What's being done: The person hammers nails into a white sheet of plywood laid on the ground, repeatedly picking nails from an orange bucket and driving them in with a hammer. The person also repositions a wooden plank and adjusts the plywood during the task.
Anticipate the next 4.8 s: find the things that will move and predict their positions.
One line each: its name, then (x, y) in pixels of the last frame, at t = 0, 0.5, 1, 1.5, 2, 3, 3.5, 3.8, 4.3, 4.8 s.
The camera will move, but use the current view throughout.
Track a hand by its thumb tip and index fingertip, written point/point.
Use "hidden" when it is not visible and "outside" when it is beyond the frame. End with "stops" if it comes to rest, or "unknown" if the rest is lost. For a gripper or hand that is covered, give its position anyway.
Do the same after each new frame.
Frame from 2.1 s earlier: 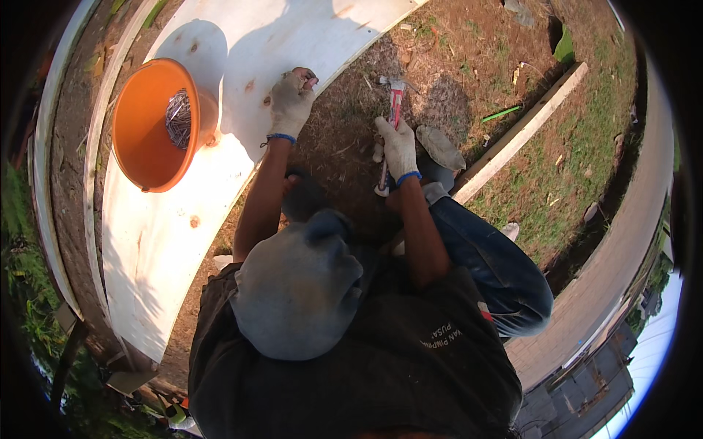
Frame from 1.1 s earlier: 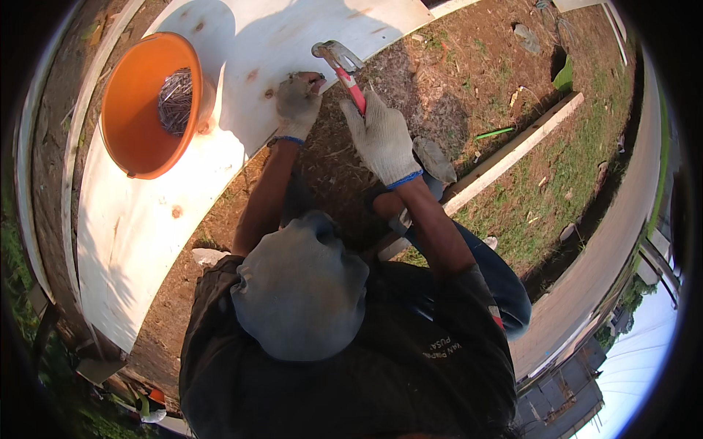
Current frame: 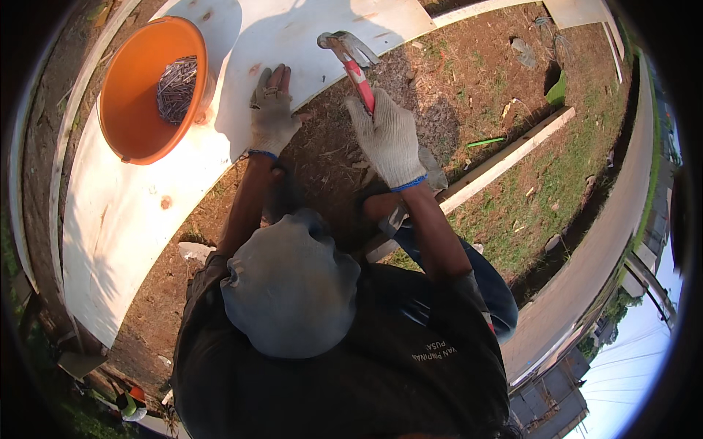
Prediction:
claw hammer with red handle: (358, 79) (348, 101) (368, 79) (354, 98) (344, 102) (382, 142) stops
metal nail: hidden hidden hidden hidden hidden hidden (160, 91) (147, 112) (238, 134) (143, 96)
left hand: (312, 109)/(290, 70) (297, 118)/(282, 71) (299, 108)/(284, 65) (300, 113)/(286, 72) (296, 116)/(287, 72) (185, 97)/(184, 91) (161, 98)/(157, 91) (152, 111)/(152, 108) (231, 129)/(234, 129) (128, 101)/(132, 100)
right hand: (348, 105)/(366, 112) (345, 118)/(361, 123) (353, 100)/(367, 106) (353, 121)/(367, 125) (342, 115)/(357, 120) (363, 141)/(362, 151) stops

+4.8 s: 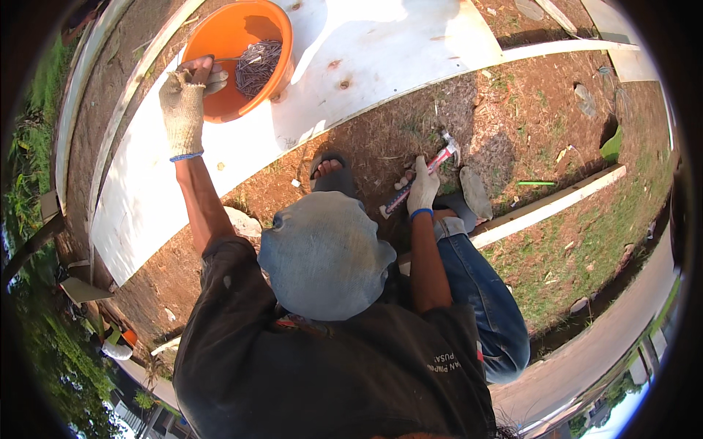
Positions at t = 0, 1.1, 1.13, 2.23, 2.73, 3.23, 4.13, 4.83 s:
metal nail: (223, 60) (434, 86) (419, 72) (244, 50) (235, 52) (230, 56) (220, 64) (343, 103)
left hand: (209, 61)/(212, 62) (458, 101)/(458, 88) (434, 78)/(434, 69) (241, 50)/(240, 46) (237, 55)/(240, 48) (262, 67)/(261, 61) (214, 67)/(213, 67) (344, 104)/(339, 100)

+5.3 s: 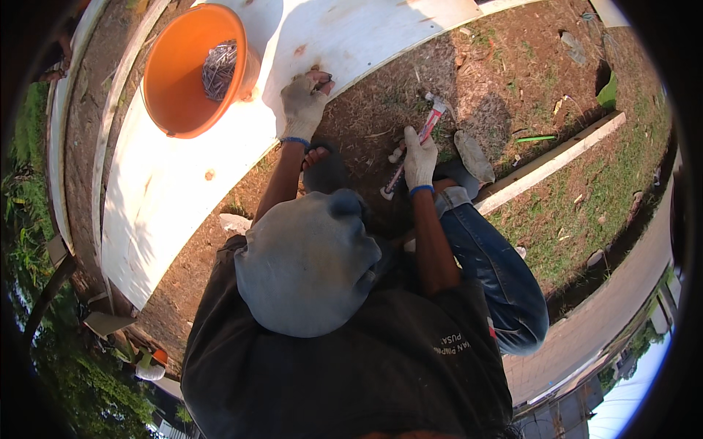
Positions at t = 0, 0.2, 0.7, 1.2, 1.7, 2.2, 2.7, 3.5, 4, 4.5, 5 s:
claw hammer with red handle: (428, 126) (416, 113) (359, 99) (349, 94) (350, 101) (356, 99) (355, 102) (361, 100) (359, 104) (384, 111) (457, 97)
orange bucket of nails: (198, 70) (198, 70) (198, 70) (198, 70) (198, 70) (198, 70) (198, 70) (198, 70) (198, 70) (198, 70) (201, 91)
left hand: (332, 84)/(324, 77) (324, 91)/(317, 85) (324, 91)/(319, 86) (326, 94)/(321, 89) (329, 95)/(323, 90) (304, 123)/(282, 89) (288, 113)/(283, 90) (280, 110)/(281, 86) (307, 127)/(284, 90) (270, 118)/(256, 95) (198, 115)/(201, 107)
right hand: (409, 127)/(408, 136) (400, 122)/(402, 133) (354, 117)/(374, 118) (344, 116)/(364, 116) (349, 118)/(366, 118) (352, 119)/(372, 122) (348, 117)/(367, 120) (352, 116)/(368, 117) (352, 124)/(369, 125) (369, 129)/(383, 135) (435, 92)/(434, 100)

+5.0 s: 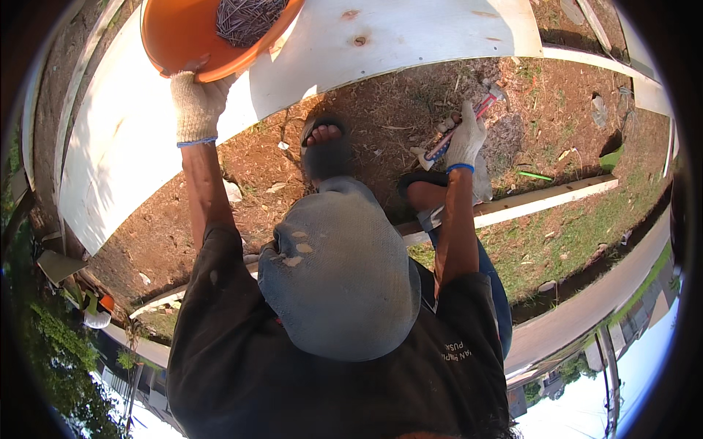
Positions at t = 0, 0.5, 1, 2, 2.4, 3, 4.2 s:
claw hammer with red handle: (479, 111) (464, 118) (450, 116) (523, 93) (534, 123) (533, 134) hidden
orange bucket of nails: (220, 24) (363, 12) outside outside stops
left hand: (203, 53)/(207, 43) (296, 84)/(288, 61) (358, 4)/outside outside (511, 18)/outside (515, 38)/(491, 22) (525, 21)/outside
right hand: (466, 103)/(461, 109) (450, 110)/(448, 116) (440, 107)/(433, 114) (531, 91)/(527, 95) (533, 125)/(531, 134) (581, 274)/(574, 277) (617, 113)/(616, 110)

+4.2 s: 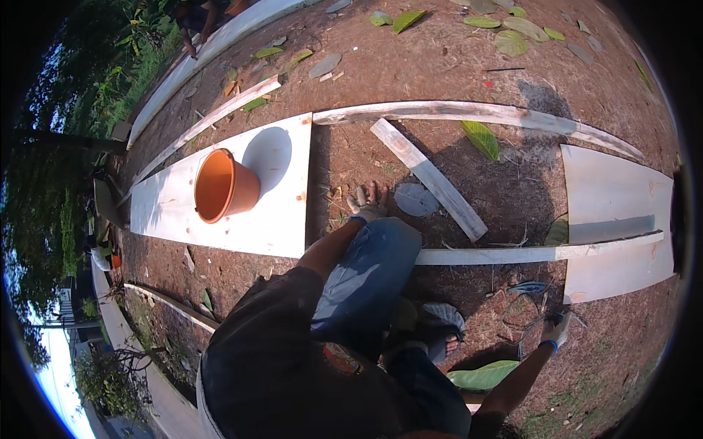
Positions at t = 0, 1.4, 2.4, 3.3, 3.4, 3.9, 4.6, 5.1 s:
white plywood sheet: (617, 219) (582, 332) (595, 357) (562, 264) (553, 246) (487, 199) (482, 207) (459, 193)
left hand: (398, 220)/(389, 185) (402, 212)/(403, 198) (494, 339)/(501, 327) (503, 158)/(499, 159) (477, 125)/(469, 131) (319, 87)/(324, 89) (355, 272)/(362, 266) (334, 248)/(339, 247)
right hand: (565, 317)/(570, 313) (511, 409)/(507, 404) outside (478, 353)/(471, 351) (475, 338)/(462, 336) (478, 308)/(478, 291) (537, 277)/(537, 268) (515, 265)/(508, 261)

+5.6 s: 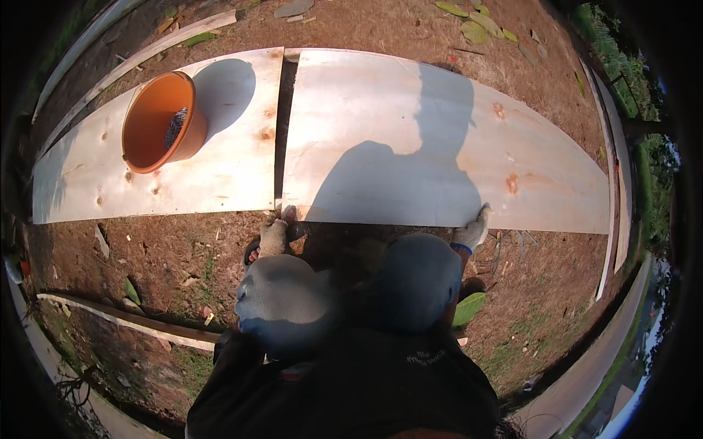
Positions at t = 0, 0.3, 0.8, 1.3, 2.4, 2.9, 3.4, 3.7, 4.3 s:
white plywood sheet: (434, 143) (431, 136) (430, 129) (431, 127) (427, 132) (425, 123) (416, 136) (414, 134) (428, 125)
left hand: (284, 215)/(290, 209) (293, 222)/(298, 221) (284, 203)/(289, 208) (291, 203)/(294, 210) (289, 209)/(291, 217) (281, 206)/(285, 212) (287, 200)/(289, 209) (293, 199)/(290, 211) (293, 197)/(291, 206)
right hand: (488, 204)/(481, 200) (488, 193)/(479, 189) (478, 184)/(469, 189) (474, 196)/(465, 200) (472, 201)/(462, 216) (468, 195)/(459, 209) (433, 199)/(427, 209) (367, 226)/(370, 231) (380, 202)/(374, 206)

